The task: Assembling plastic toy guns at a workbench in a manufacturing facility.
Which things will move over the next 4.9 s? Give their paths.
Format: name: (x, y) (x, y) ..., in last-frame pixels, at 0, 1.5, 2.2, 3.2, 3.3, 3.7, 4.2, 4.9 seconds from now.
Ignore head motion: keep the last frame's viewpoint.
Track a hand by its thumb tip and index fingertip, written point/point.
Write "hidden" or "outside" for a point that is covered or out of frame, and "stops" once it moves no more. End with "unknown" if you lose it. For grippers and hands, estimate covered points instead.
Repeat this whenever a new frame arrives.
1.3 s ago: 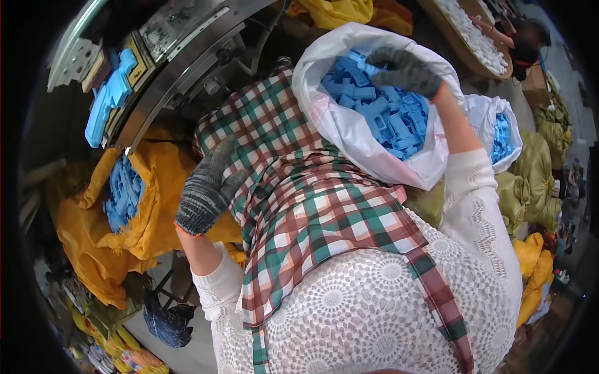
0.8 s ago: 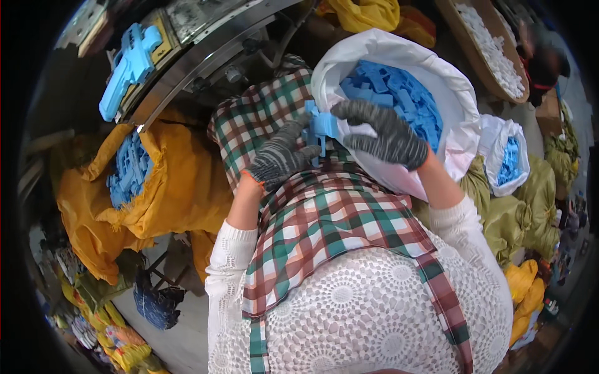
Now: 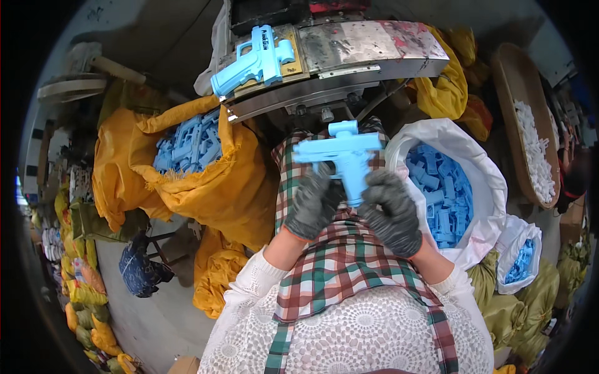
light blue toy gun: (344, 154) (241, 94) (220, 93) (268, 63) (266, 63) (287, 46) stops
left hand: (328, 163)/(338, 156) (206, 153)/(166, 124) (222, 128)/(196, 96) (258, 92)/(243, 58) (236, 108)/(215, 82) (212, 195)/(200, 181) (192, 167)/(188, 156) (215, 160)/(204, 157)
right hand: (373, 203)/(373, 195) (280, 104)/(261, 78) (323, 33)/(319, 20) (303, 64)/(289, 47) (313, 62)/(297, 43) (277, 187)/(266, 180) (233, 187)/(229, 183) (241, 200)/(232, 196)

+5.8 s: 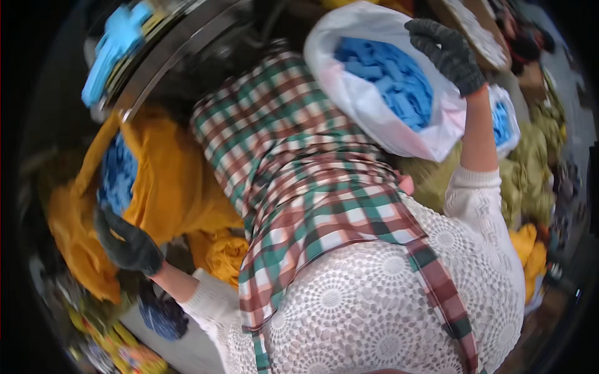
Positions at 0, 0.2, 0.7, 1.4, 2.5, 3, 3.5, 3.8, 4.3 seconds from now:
light blue toy gun: (114, 47) (114, 47) (114, 47) (114, 47) (90, 91) hidden hidden hidden hidden
light blue toy gun: hidden hidden hidden (232, 110) (166, 28) (109, 52) stops
light blue toy gun: hidden hidden hidden hidden hidden hidden hidden (387, 64) (248, 131)
left hand: (114, 212)/(102, 204) (179, 175)/(168, 161) (229, 177)/(222, 159) (214, 134)/(234, 118) (106, 132)/(77, 122) (150, 187)/(119, 169) (211, 178)/(199, 143) (245, 170)/(236, 135) (202, 131)/(221, 127)
right hand: (415, 43)/(410, 30) (418, 68)/(417, 62) (386, 82)/(387, 78) (278, 164)/(246, 154) (239, 35)/outside (177, 11)/(154, 2) (381, 90)/(384, 77) (395, 61)/(383, 49) (290, 136)/(261, 120)

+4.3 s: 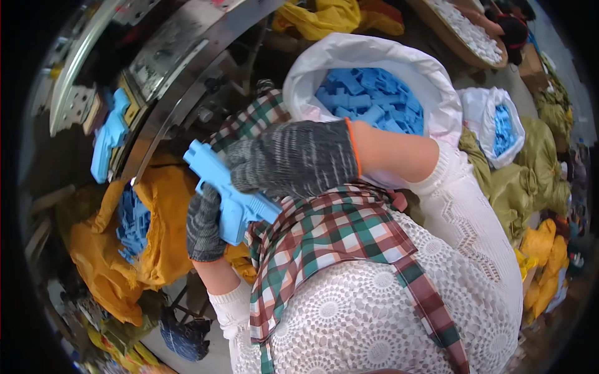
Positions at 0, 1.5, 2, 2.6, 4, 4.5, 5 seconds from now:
light blue toy gun: (229, 192) (106, 137) (106, 137) (106, 137) (90, 217) (100, 252) (100, 252)
light blue toy gun: hidden hidden hidden (295, 157) (114, 120) (113, 134) (113, 134)
light blue toy gun: hidden hidden hidden (279, 126) (244, 159) (247, 167) (247, 156)
left hand: (200, 187)/(217, 179) (195, 229)/(177, 203) (219, 223)/(206, 197) (263, 164)/(255, 141) (120, 219)/(92, 231) (209, 215)/(191, 190) (258, 169)/(241, 157)
right hand: (265, 189)/(239, 181) (314, 84)/(299, 82) (356, 92)/(353, 83) (323, 199)/(297, 158) (139, 108)/(115, 92) (269, 146)/(248, 139) (267, 147)/(240, 127)

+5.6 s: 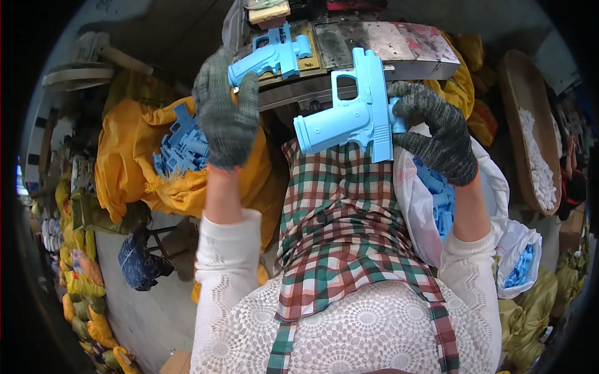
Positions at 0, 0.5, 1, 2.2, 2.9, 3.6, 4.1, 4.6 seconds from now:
light blue toy gun: (271, 56) (201, 98) hidden hidden hidden hidden hidden hidden
light blue toy gun: (356, 112) (296, 64) (273, 56) (273, 56) (273, 56) (184, 125) hidden hidden
light blue toy gun: hidden hidden hidden (389, 165) (354, 153) (287, 58) (273, 56) (273, 56)
left hand: (252, 75)/(227, 54) (207, 131)/(180, 112) (239, 171)/(237, 140) (360, 171)/(366, 156) (313, 109)/(314, 100) (187, 143)/(156, 128) (235, 151)/(231, 128) (262, 165)/(261, 146)
right hand: (395, 140)/(394, 112) (334, 79)/(326, 53) (414, 102)/(398, 85) (410, 200)/(415, 156) (389, 179)/(384, 152) (318, 68)/(307, 41) (426, 137)/(420, 139) (430, 181)/(431, 169)

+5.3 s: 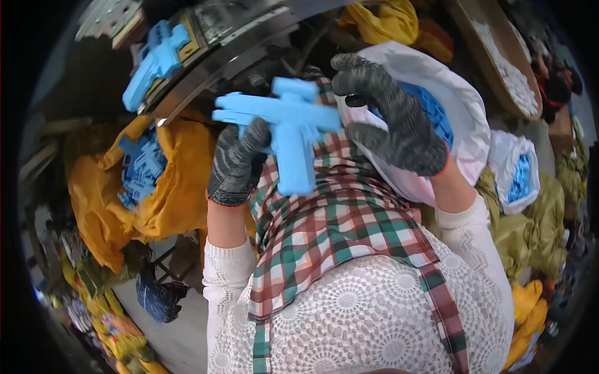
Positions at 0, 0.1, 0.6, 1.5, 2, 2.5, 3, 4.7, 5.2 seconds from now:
light blue toy gun: (156, 60) (156, 60) (159, 54) (220, 149) hidden hidden hidden hidden hidden
light blue toy gun: (284, 126) (278, 153) (283, 86) (163, 56) (151, 65) (158, 64) (158, 64) (116, 143) hidden
light blue toy gun: hidden hidden hidden hidden hidden hidden hidden (174, 57) (162, 58)
left hand: (257, 122)/(264, 110) (265, 139)/(266, 118) (155, 71)/(131, 61) (150, 172)/(143, 164) (174, 155)/(165, 152) (165, 157)/(149, 153) (185, 157)/(168, 147) (138, 160)/(106, 159) (185, 179)/(172, 156)
right hand: (357, 122)/(339, 95) (337, 149)/(311, 136) (338, 120)/(328, 81) (195, 39)/(172, 30) (193, 32)/(177, 23) (386, 95)/(373, 93) (376, 118)/(370, 109) (220, 55)/(194, 30) (348, 58)/(328, 46)

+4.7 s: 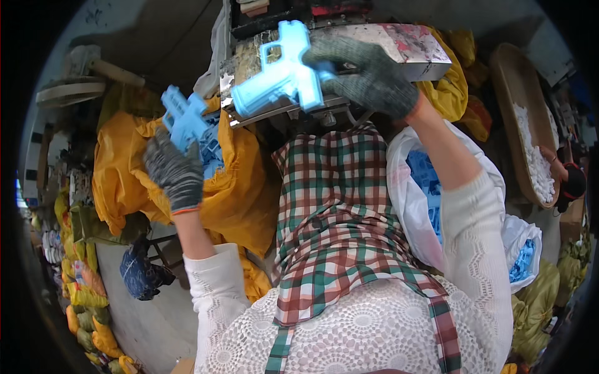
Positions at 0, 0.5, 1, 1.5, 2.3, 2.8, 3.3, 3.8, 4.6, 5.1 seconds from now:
light blue toy gun: (285, 73) (270, 67) (270, 67) (270, 67) (270, 67) (187, 114) hidden hidden hidden hidden
light blue toy gun: hidden hidden hidden hidden (334, 103) (270, 66) (255, 68) (255, 68) (255, 68) (267, 59)
light blue toy gun: hidden hidden hidden hidden hidden hidden hidden hidden (328, 149) (333, 102)
left hand: (195, 142)/(166, 126) (233, 179)/(229, 154) (272, 191)/(274, 162) (291, 197)/(290, 170) (240, 52)/(225, 34) (195, 133)/(168, 125) (200, 167)/(192, 153) (250, 184)/(243, 160) (317, 143)/(317, 125) (241, 65)/(225, 47)
right hand: (321, 90)/(306, 57) (410, 127)/(397, 111) (425, 183)/(422, 180) (429, 202)/(430, 178) (380, 131)/(375, 101) (305, 75)/(290, 49) (426, 131)/(420, 127) (413, 179)/(416, 175) (413, 149)/(413, 127) (361, 100)/(361, 80)

